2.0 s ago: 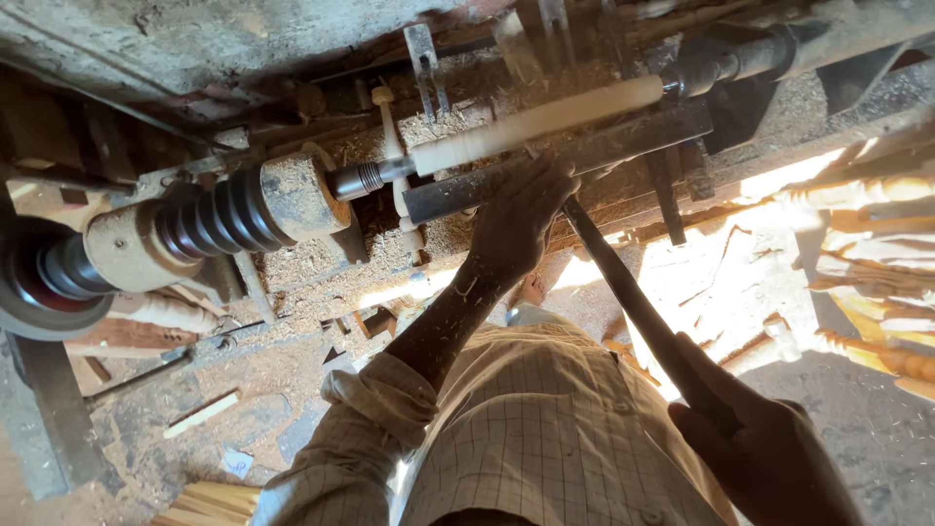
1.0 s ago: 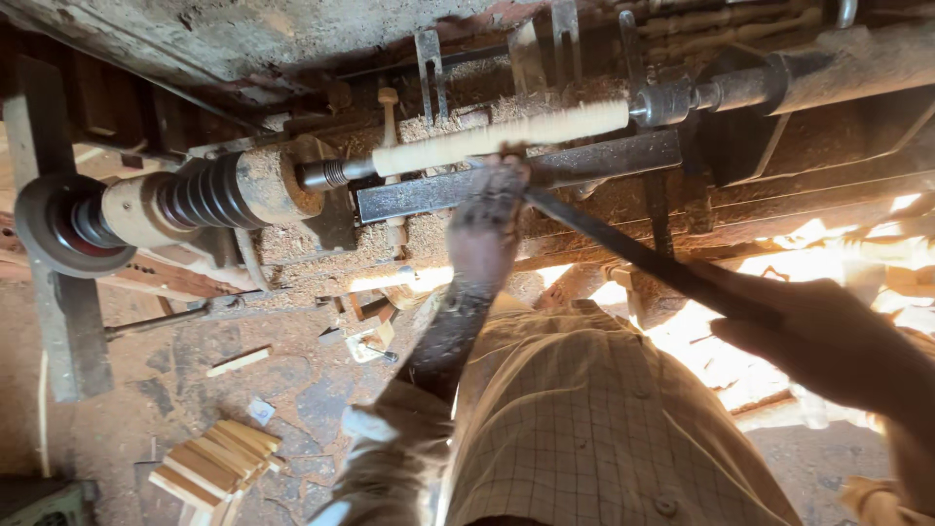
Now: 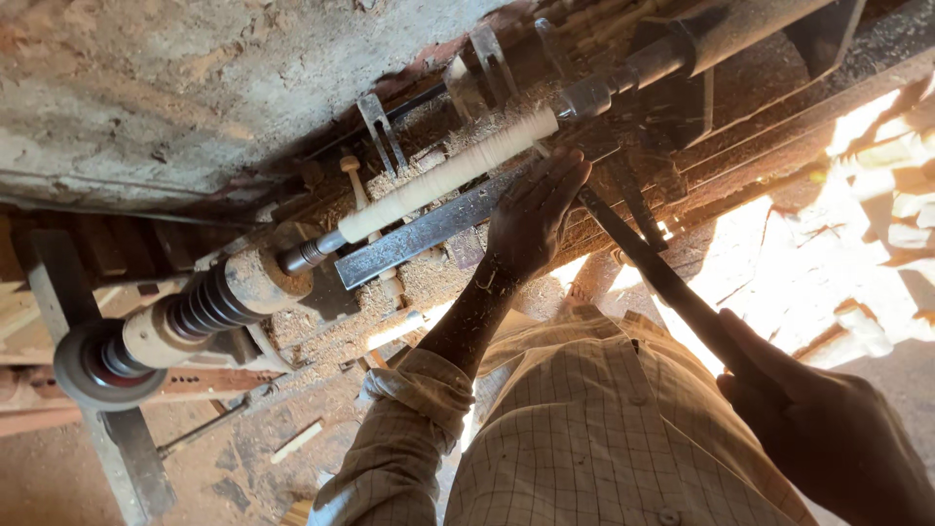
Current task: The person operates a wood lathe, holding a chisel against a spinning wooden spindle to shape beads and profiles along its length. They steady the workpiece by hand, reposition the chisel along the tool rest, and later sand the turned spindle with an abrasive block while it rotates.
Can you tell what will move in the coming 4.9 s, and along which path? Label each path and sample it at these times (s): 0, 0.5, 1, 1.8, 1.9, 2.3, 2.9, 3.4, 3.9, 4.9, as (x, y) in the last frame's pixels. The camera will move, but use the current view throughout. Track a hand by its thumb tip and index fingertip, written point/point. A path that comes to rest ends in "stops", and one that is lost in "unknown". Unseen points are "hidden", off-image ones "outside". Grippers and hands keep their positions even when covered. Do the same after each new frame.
long dark turning chisel: (657, 275) (614, 296) (580, 314) (572, 276) (548, 272) (600, 211) (720, 184) (679, 250) (643, 289) (510, 225)
left hand: (578, 200)/(585, 167) (567, 182)/(599, 154) (548, 219)/(558, 205) (471, 230)/(466, 212) (450, 235)/(443, 214) (479, 207)/(483, 185) (612, 178)/(608, 148) (609, 176)/(626, 150) (608, 173)/(636, 143) (428, 443)/(422, 427)
right hand: (724, 388)/(733, 324) (616, 407)/(658, 356) (583, 447)/(625, 384) (686, 360)/(671, 293) (642, 344)/(619, 274) (705, 262)/(679, 216) (793, 299)/(776, 249) (760, 381)/(775, 326) (639, 406)/(682, 358) (560, 239)/(569, 209)

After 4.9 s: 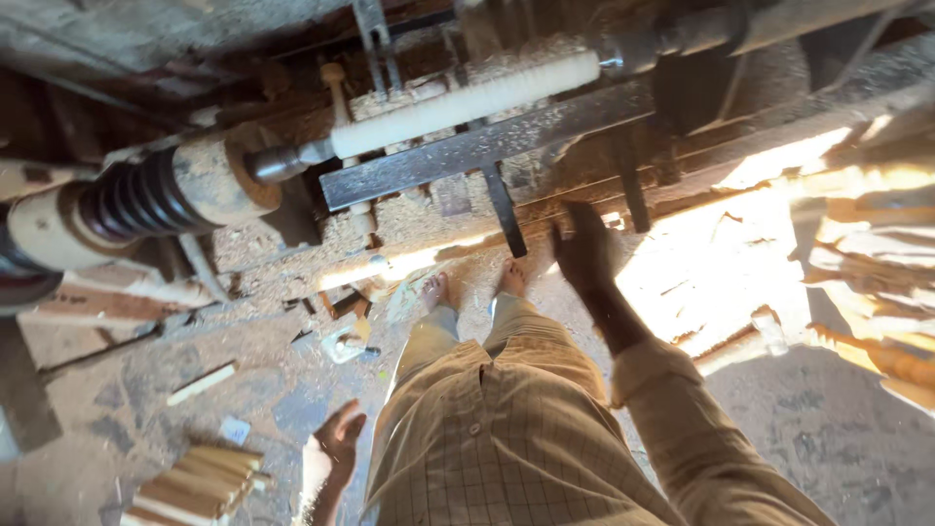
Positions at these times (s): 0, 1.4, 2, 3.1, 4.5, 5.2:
long dark turning chisel: (495, 187) (455, 306) (434, 309) (422, 314) (400, 327) (398, 326)
left hand: (369, 399)/(362, 382) (403, 238)/(406, 210) (411, 207)/(422, 185) (400, 201)/(408, 187) (403, 204)/(415, 188) (402, 196)/(418, 180)
right hand: (542, 210)/(557, 182) (482, 435)/(510, 395) (426, 440)/(458, 374) (421, 452)/(465, 397) (361, 442)/(417, 393) (334, 428)/(395, 379)

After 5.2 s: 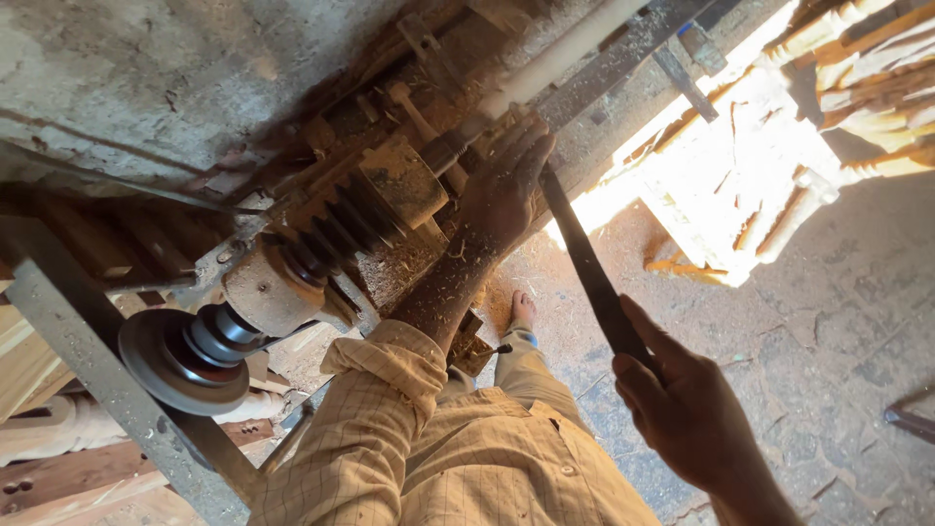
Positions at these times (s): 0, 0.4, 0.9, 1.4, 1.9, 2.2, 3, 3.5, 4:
long dark turning chisel: (587, 266) (600, 260) (592, 259) (645, 257) (651, 204) (646, 193) (654, 176) (646, 208) (649, 195)
left hand: (529, 159)/(547, 132) (533, 153)/(551, 127) (528, 153)/(546, 127) (572, 165)/(577, 137) (573, 153)/(573, 122) (566, 159)/(558, 126) (559, 147)/(553, 120) (563, 153)/(572, 116) (564, 143)/(567, 111)
right hand: (609, 360)/(623, 302) (629, 347)/(636, 291) (624, 351)/(630, 294) (688, 361)/(697, 295) (748, 290)/(734, 236) (746, 265)/(725, 214) (758, 231)/(729, 190) (742, 307)/(721, 247) (759, 287)/(731, 221)

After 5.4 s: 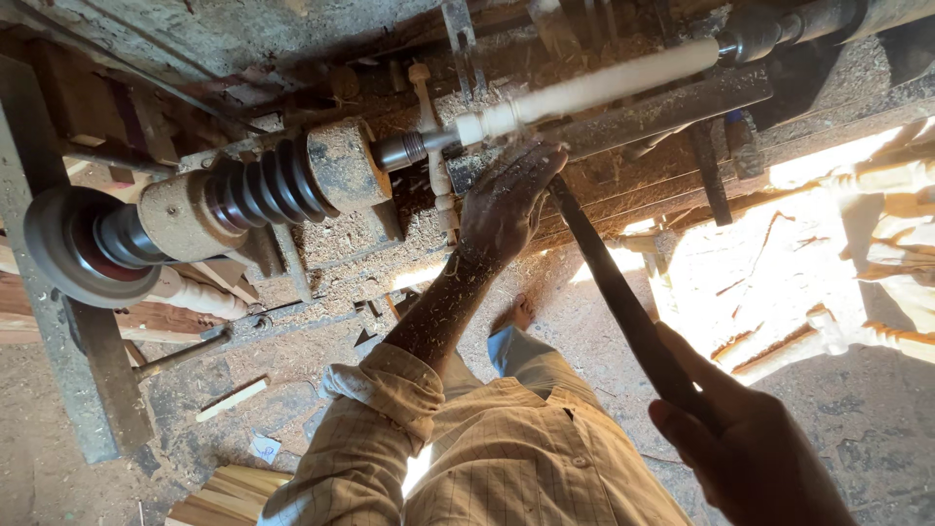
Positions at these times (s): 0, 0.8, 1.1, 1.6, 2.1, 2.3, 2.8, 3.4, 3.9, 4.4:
long dark turning chisel: (608, 279) (618, 273) (608, 277) (603, 280) (604, 284) (612, 285) (625, 277) (609, 279) (628, 276) (643, 274)
left hand: (551, 175)/(570, 157) (560, 181)/(566, 161) (554, 181)/(565, 163) (549, 180)/(558, 160) (559, 181)/(576, 157) (559, 176)/(574, 154) (562, 175)/(575, 150) (565, 173)/(579, 153) (567, 176)/(580, 152) (578, 171)/(593, 151)
right hand: (654, 405)/(671, 345) (684, 402)/(694, 340) (659, 406)/(672, 333) (642, 398)/(660, 330) (642, 413)/(661, 350) (636, 397)/(658, 315) (667, 396)/(685, 327) (633, 401)/(657, 328) (673, 403)/(689, 339) (693, 392)/(704, 333)

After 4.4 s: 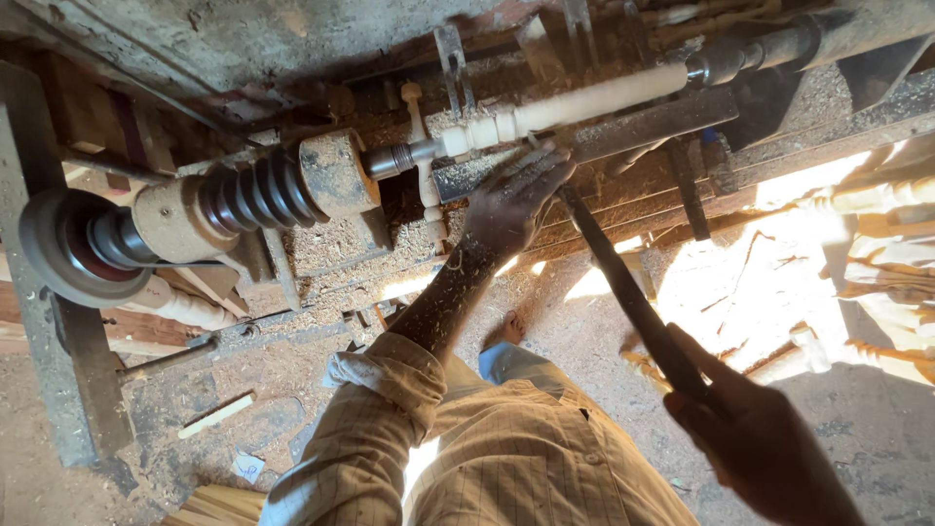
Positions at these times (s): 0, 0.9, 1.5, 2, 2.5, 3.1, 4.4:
long dark turning chisel: (621, 283) (611, 285) (604, 286) (655, 263) (664, 244) (664, 247) (847, 182)
finished turned wooden spindle: (425, 171) (425, 171) (425, 171) (425, 171) (425, 171) (425, 171) (496, 295)
left hand: (559, 186)/(573, 166) (556, 197)/(562, 175) (558, 192)/(567, 171) (587, 194)/(585, 168) (579, 189)/(577, 159) (570, 193)/(567, 169) (470, 332)/(451, 314)
right hand: (669, 399)/(681, 341) (658, 401)/(665, 334) (653, 411)/(674, 348) (745, 379)/(749, 326) (762, 330)/(747, 278) (764, 332)/(753, 284) (817, 350)/(817, 358)

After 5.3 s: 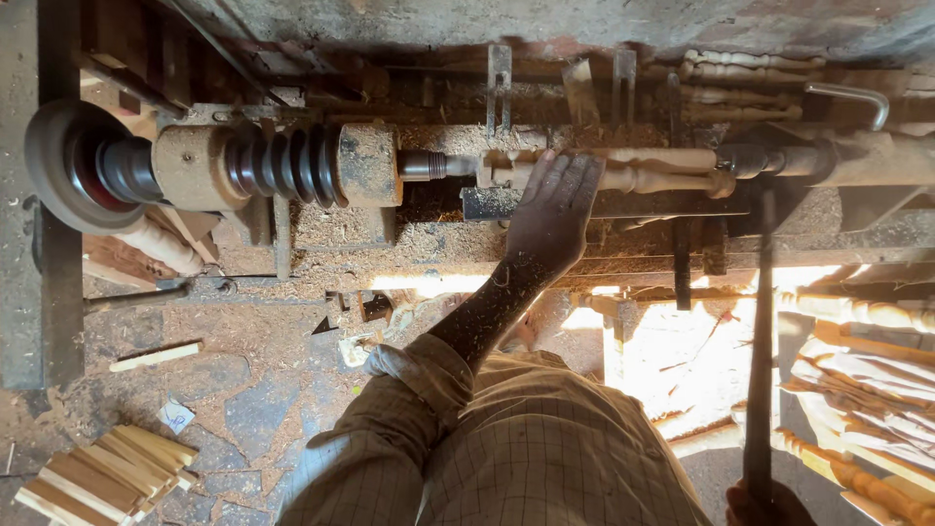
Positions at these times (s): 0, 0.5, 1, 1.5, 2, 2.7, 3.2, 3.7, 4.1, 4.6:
long dark turning chisel: (763, 343) (661, 363) (653, 340) (656, 329) (644, 329) (632, 335) (642, 337) (640, 335) (617, 333) (634, 340)
finished turned wooden spindle: (611, 178) (614, 179) (615, 182) (612, 175) (485, 316) (443, 204) (476, 201) stops
left hand: (569, 205)/(593, 156) (572, 200)/(591, 158) (567, 207)/(587, 161) (571, 201)/(588, 160) (436, 338)/(453, 318) (454, 239)/(428, 196) (612, 242)/(640, 223) (609, 231)/(632, 217) (602, 227)/(630, 216) (603, 225)/(631, 211)
right hand: (712, 476)/(718, 480) (676, 493)/(686, 473) (658, 464)/(664, 466) (661, 440)/(676, 422) (646, 435)/(661, 420) (624, 436)/(650, 408) (650, 438)/(669, 387) (646, 439)/(669, 391) (611, 437)/(637, 393) (640, 437)/(664, 386)

